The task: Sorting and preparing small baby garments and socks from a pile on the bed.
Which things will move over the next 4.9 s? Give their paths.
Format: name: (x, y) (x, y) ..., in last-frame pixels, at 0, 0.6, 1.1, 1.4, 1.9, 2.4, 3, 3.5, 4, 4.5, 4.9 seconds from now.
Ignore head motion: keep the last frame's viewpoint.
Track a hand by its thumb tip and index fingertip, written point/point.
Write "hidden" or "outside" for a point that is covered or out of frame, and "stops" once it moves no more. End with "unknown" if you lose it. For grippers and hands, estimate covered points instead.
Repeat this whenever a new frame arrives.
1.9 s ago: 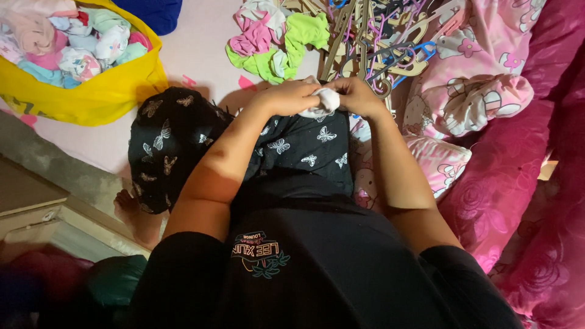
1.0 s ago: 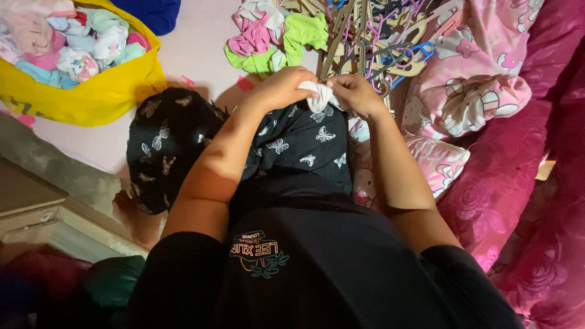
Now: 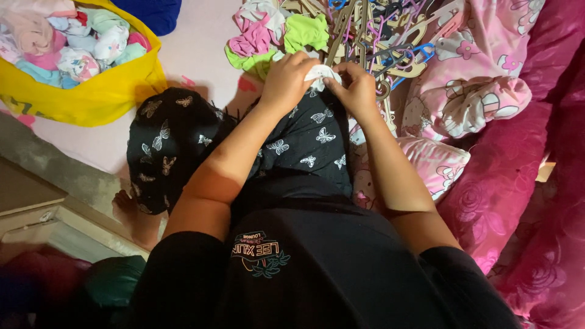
small white garment: (321, 76) (328, 72) (321, 55) (317, 65) (315, 75) (318, 79) (326, 74) (320, 79) (308, 83) (308, 91) (316, 92)
left hand: (313, 81)/(319, 65) (326, 79)/(323, 72) (312, 57)/(312, 39) (310, 66)/(317, 47) (324, 67)/(317, 65) (321, 70)/(327, 69) (325, 76)/(325, 65) (313, 68)/(319, 67) (299, 61)/(308, 63) (301, 67)/(306, 70) (319, 76)/(319, 85)
right hand: (325, 82)/(334, 73) (334, 64)/(329, 66) (317, 57)/(324, 49) (317, 68)/(319, 61) (313, 81)/(322, 71) (333, 67)/(332, 66) (336, 71)/(338, 67) (333, 76)/(333, 62) (319, 83)/(318, 73) (314, 88)/(312, 77) (320, 77)/(311, 84)

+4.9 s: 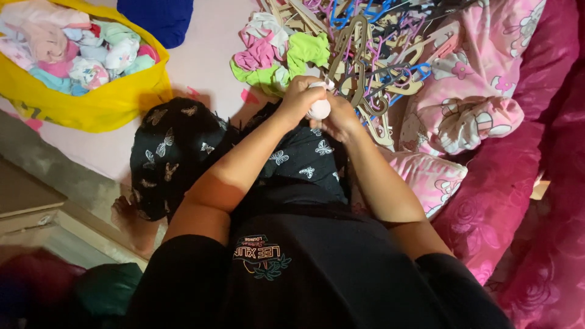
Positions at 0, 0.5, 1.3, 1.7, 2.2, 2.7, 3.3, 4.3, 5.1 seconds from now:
small white garment: (319, 105) (316, 96) (314, 99) (297, 70) (280, 55) outside stops
small pink garment: (256, 53) (256, 53) (256, 53) (256, 53) (256, 53) (256, 53) (278, 39) (342, 46) (325, 85)
left hand: (322, 90)/(322, 99) (311, 85)/(315, 87) (302, 77)/(307, 79) (289, 54)/(297, 61) (228, 21)/(234, 31) (225, 38)/(230, 38) (273, 64)/(270, 42) (282, 41)/(291, 21) (340, 59)/(340, 59)
right hand: (323, 91)/(314, 98) (331, 101)/(330, 95) (333, 77)/(321, 83) (316, 39)/(307, 45) (276, 38)/(288, 36) (271, 1)/(271, 2) (304, 33)/(299, 21) (409, 39)/(417, 49) (334, 66)/(336, 48)

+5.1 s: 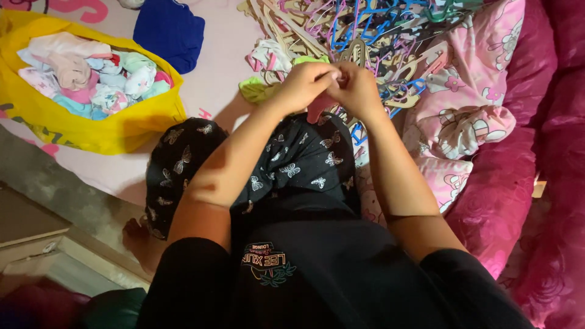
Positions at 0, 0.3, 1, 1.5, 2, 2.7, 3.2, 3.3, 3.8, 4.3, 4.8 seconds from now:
small pink garment: (322, 101) (330, 95) (328, 119) (331, 111) (347, 107) (339, 93) (328, 120) (327, 118) (323, 118) stops
left hand: (334, 78)/(335, 78) (318, 99)/(317, 83) (296, 107)/(298, 88) (292, 105)/(294, 99) (315, 127)/(316, 118) (291, 91)/(293, 88) (313, 143)/(315, 130) (314, 138)/(315, 125) (313, 125)/(307, 123) (319, 119)/(311, 115) (318, 135)/(313, 123)
right hand: (330, 85)/(330, 69) (352, 67)/(351, 61) (375, 109)/(371, 106) (373, 98)/(373, 95) (372, 88)/(375, 85) (382, 102)/(384, 96) (341, 144)/(340, 133) (339, 142)/(339, 132) (338, 130)/(341, 124) (326, 131)/(327, 122) (327, 128)/(330, 121)

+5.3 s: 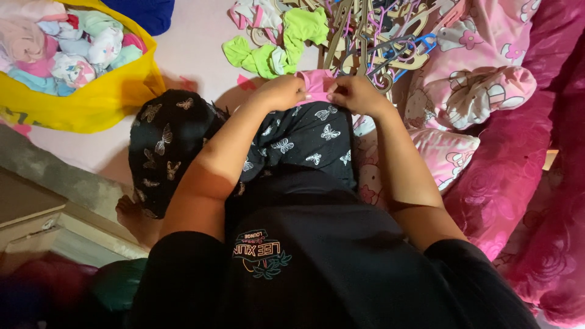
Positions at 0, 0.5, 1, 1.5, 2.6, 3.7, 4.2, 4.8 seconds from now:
small pink garment: (315, 86) (317, 87) (314, 84) (312, 90) (314, 87) (319, 69) stops
left hand: (307, 97)/(299, 95) (310, 105)/(306, 93) (306, 93)/(298, 93) (315, 68)/(323, 66) (304, 75)/(309, 68) (328, 99)/(330, 95) (318, 76)/(327, 50) (315, 72)/(310, 68)
right hand: (330, 98)/(330, 91) (325, 106)/(328, 88) (327, 94)/(331, 84) (327, 81)/(328, 79) (324, 84)/(324, 81) (340, 61)/(338, 67) (333, 64)/(325, 63) (317, 81)/(321, 63)

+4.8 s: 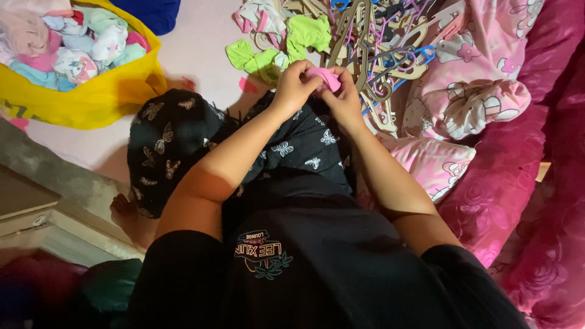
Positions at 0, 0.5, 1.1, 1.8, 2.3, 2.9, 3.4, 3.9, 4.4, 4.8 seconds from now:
small pink garment: (324, 79) (323, 80) (323, 74) (313, 88) (316, 84) (321, 78) (313, 83) (312, 91) (332, 76) (313, 78)
left hand: (320, 79)/(315, 75) (323, 83)/(314, 86) (311, 68)/(311, 64) (310, 72)/(315, 78) (311, 68)/(320, 73) (321, 79)/(321, 80) (321, 84)/(311, 81) (315, 63)/(313, 76) (316, 73)/(322, 73) (302, 67)/(309, 62)
right hand: (321, 88)/(326, 71) (327, 86)/(324, 78) (335, 78)/(334, 71) (320, 93)/(321, 85) (320, 98)/(325, 89) (326, 83)/(329, 85) (316, 89)/(318, 88) (318, 85)/(308, 85) (348, 71)/(338, 72) (325, 81)/(322, 81)

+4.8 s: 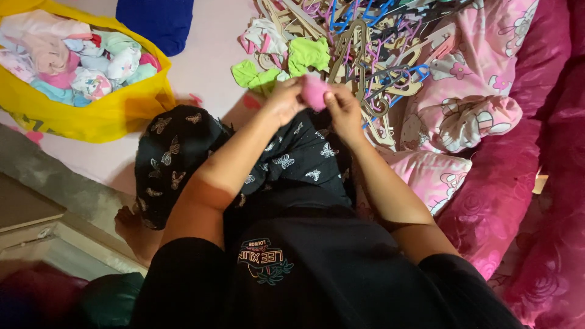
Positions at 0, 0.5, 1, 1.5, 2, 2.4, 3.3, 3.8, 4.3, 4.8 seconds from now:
small pink garment: (314, 92) (279, 52) (235, 46) (232, 53) stops
small lime green garment: (258, 79) (258, 79) (231, 67) (215, 54) (261, 79) (286, 94) (322, 88) (314, 106) (319, 101) (319, 101)
left hand: (304, 82)/(311, 78) (261, 43)/(265, 43) (221, 48)/(220, 41) (246, 48)/(244, 54) (300, 70)/(288, 62) (311, 53)/(304, 49) (297, 98)/(294, 99) (300, 103)/(297, 104) (320, 118)/(316, 110) (317, 115)/(314, 107)
right hand: (326, 95)/(324, 94) (296, 63)/(296, 66) (272, 102)/(266, 88) (276, 68)/(267, 65) (311, 44)/(306, 41) (324, 44)/(322, 47) (371, 92)/(373, 88) (334, 120)/(335, 108) (334, 107)/(337, 101) (333, 112)/(337, 106)

